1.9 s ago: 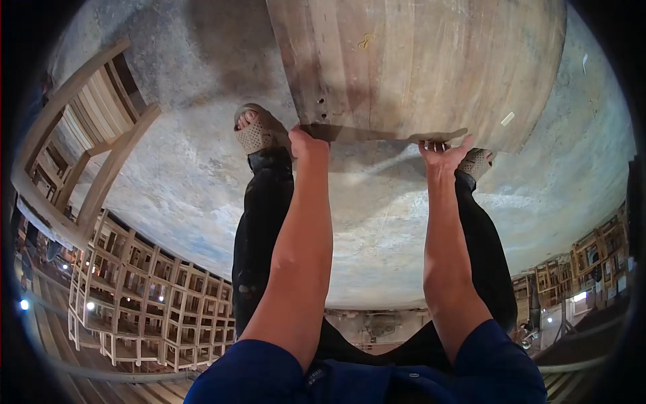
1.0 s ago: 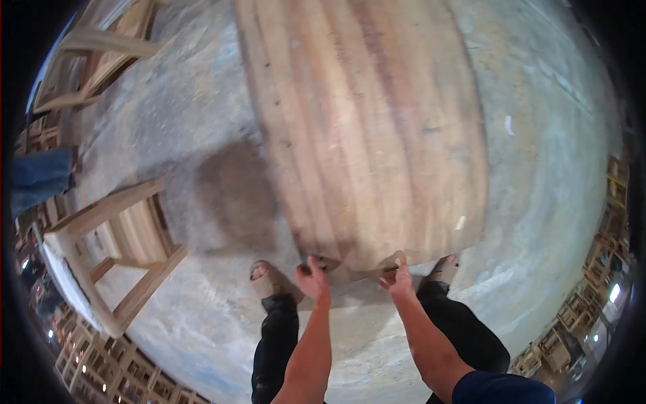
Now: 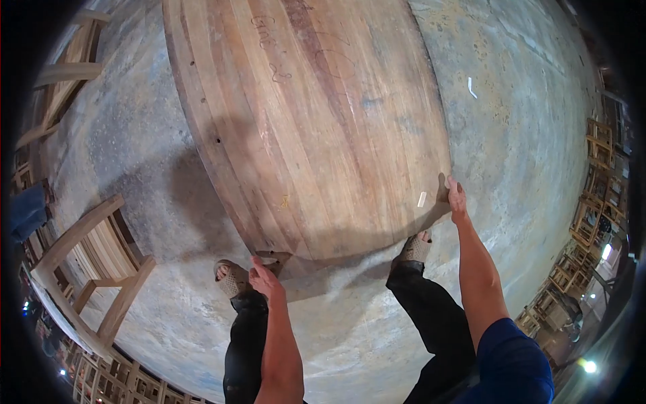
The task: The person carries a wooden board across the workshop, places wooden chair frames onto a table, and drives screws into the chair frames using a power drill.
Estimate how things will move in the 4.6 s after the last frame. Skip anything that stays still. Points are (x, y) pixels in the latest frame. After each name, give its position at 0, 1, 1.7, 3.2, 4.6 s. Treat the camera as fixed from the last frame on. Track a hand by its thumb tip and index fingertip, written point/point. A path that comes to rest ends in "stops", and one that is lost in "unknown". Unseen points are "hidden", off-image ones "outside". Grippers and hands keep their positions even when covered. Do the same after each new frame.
large wooden board: (313, 106) (327, 175) (322, 187) (285, 121) hidden
left hand: (255, 256)/(267, 272) (251, 253)/(258, 258) (304, 259)/(326, 248) (208, 240)/(217, 252) unknown
right hand: (449, 178)/(448, 186) (454, 177)/(450, 178) (448, 177)/(445, 186) (433, 194)/(430, 194) outside

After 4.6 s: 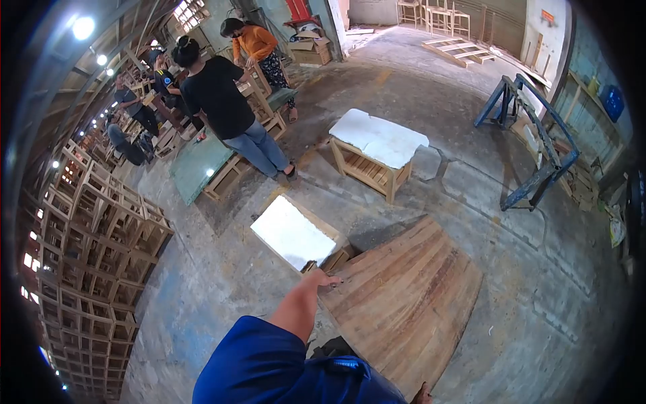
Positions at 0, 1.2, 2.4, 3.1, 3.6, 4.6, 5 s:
large wooden board: (404, 298) (428, 312) (422, 311) (427, 310) (426, 310) (430, 304) (424, 309)
left hand: (340, 281)/(321, 277) (353, 320)/(336, 322) (351, 320)/(330, 321) stops
right hand: (421, 381)/(422, 387) (447, 393)/(448, 400) stops

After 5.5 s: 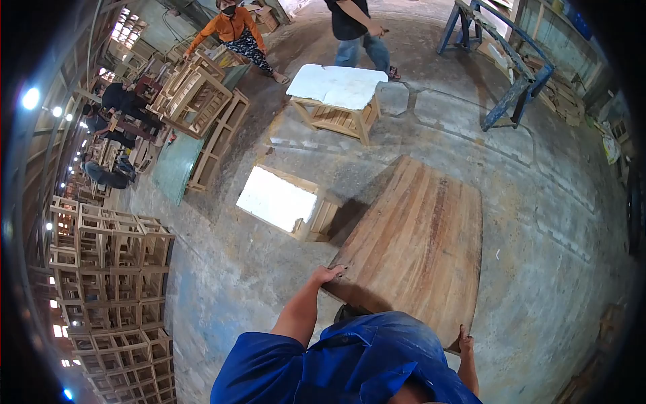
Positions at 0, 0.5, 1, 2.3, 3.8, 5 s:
large wooden board: (416, 239) (418, 239) (416, 240) (440, 218) (318, 161) (317, 158)
left hand: (344, 267)/(327, 275) (342, 268)/(325, 275) (342, 268)/(326, 274) (349, 258)/(337, 263) (235, 174)/(234, 170) (237, 188)/(229, 187)
right hand: (462, 326)/(464, 338) (460, 328)/(461, 335) (462, 326)/(462, 337) (474, 319)/(475, 324) (309, 207)/(322, 213) (314, 221)/(329, 233)

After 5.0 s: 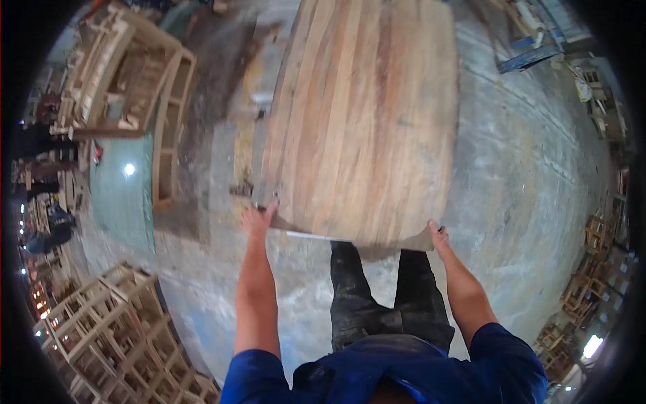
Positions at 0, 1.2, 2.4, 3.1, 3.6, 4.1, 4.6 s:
large wooden board: (361, 116) (355, 62) stops
left hand: (277, 205)/(253, 205) (458, 211)/(442, 205) (470, 65)/(459, 73) (468, 24)/(461, 32) outside outside outside
right hand: (431, 220)/(439, 225) (541, 196)/(537, 196) outside outside outside outside outside

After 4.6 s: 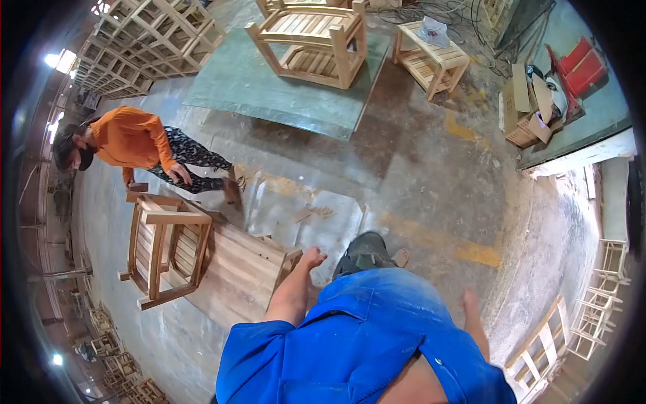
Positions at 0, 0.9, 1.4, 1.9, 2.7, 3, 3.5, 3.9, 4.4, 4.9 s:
slatted wooden chair frame: (311, 45) (311, 45) (311, 45) (296, 52) (304, 52) (310, 57) (315, 58) (301, 55) (304, 46) (304, 39)
slatted wooden chair frame: (303, 6) (303, 6) (303, 6) (303, 6) (303, 6) (303, 6) (324, 10) (314, 10) (283, 17) (261, 22)
left hand: (326, 262)/(320, 257) (385, 48)/(380, 53) (336, 30)/(341, 43) (311, 48)/(311, 55) (317, 40)/(318, 50) (317, 42)/(320, 53) (316, 42)/(322, 53) (317, 38)/(326, 52) (342, 12)/(338, 25) unknown
right hand: (463, 288)/(462, 291) (475, 138)/(476, 145) (471, 48)/(472, 51) (453, 37)/(455, 38) outside outside outside outside outside unknown

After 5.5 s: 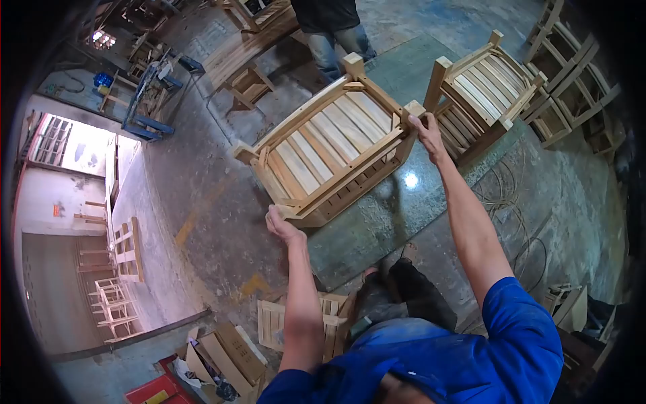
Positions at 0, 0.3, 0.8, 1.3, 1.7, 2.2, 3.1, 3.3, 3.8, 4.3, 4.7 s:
slatted wooden chair frame: (328, 146) (350, 174) (361, 183) stops
red power drill: hidden hidden hidden hidden hidden hidden (562, 158) (551, 165) (521, 238) (459, 259) (427, 292)
left hand: (271, 209)/(278, 205) (291, 242)/(299, 238) (446, 200)/(436, 182) (469, 269)/(460, 268) (470, 247)/(465, 250) (490, 271)/(478, 280) (518, 250)/(516, 255) (505, 258)/(501, 262) (457, 340)/(456, 339) (377, 364)/(378, 363) (284, 364)/(289, 365)
right hand: (412, 119)/(417, 118) (446, 156)/(447, 152) (494, 239)/(492, 244) (529, 227)/(528, 231) (536, 131)/(533, 134) (502, 108)/(502, 109) (557, 163)/(553, 152) (555, 178)/(547, 168) (525, 243)/(516, 238) (472, 266)/(462, 256) (429, 305)/(428, 298)

